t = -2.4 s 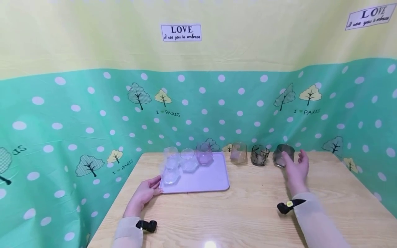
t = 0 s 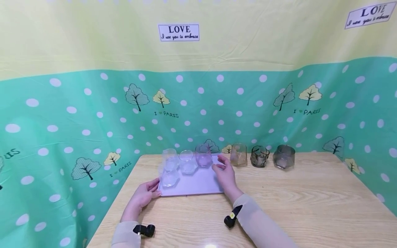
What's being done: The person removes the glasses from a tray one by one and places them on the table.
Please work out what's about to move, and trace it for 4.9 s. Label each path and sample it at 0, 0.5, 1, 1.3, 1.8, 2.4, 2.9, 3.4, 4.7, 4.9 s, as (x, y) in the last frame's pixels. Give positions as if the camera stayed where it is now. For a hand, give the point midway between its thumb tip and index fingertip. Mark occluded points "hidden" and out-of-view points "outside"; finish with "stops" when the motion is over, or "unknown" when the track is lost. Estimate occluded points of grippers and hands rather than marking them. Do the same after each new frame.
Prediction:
right hand: (214, 161) (211, 159) (208, 157) (206, 156) (203, 152) (202, 150) (202, 152) stops

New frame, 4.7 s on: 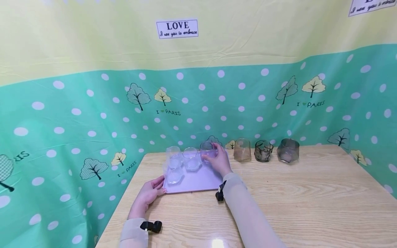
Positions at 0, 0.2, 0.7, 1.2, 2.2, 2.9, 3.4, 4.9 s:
pink faceted glass: (208, 153) (209, 153) (210, 154) (211, 156) (232, 160) (268, 165) (295, 164) (317, 153)
right hand: (206, 150) (207, 150) (208, 152) (210, 153) (234, 155) (273, 161) (302, 160) (323, 148)

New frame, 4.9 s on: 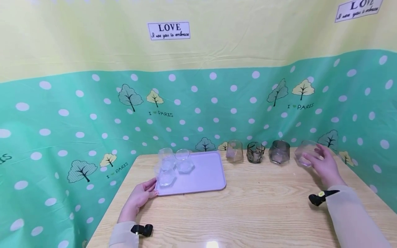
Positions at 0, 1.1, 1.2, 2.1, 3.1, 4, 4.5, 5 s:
right hand: (313, 149) (309, 149) (309, 149) (311, 151) (273, 149) (194, 161) (189, 160) (184, 159)

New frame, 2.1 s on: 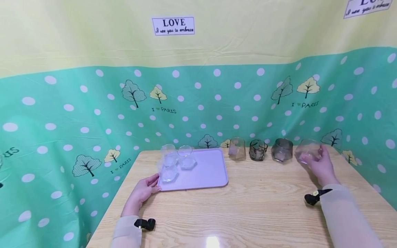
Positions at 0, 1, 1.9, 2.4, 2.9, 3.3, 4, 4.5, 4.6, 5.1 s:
right hand: (314, 150) (276, 148) (196, 158) (191, 157) (186, 156) (184, 156) (185, 158) (187, 159) (187, 159) (190, 157)

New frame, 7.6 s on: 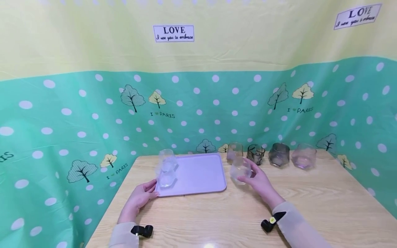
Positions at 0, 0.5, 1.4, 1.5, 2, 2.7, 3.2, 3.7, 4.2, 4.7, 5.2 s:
right hand: (240, 168) (240, 168) (239, 158) (233, 156) (186, 169) (163, 173) (162, 173) (163, 176) (163, 176) (164, 177) (166, 174)

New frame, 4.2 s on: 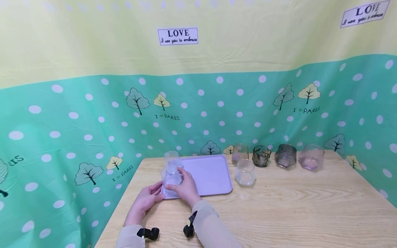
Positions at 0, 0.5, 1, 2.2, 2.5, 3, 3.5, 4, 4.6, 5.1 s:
clear faceted glass: (172, 178) (172, 178) (174, 178) (220, 180) (239, 183) (269, 181) (272, 176) stops
right hand: (169, 178) (169, 178) (171, 176) (218, 179) (238, 182) (269, 180) (273, 173) (274, 173) (274, 172) (267, 156)

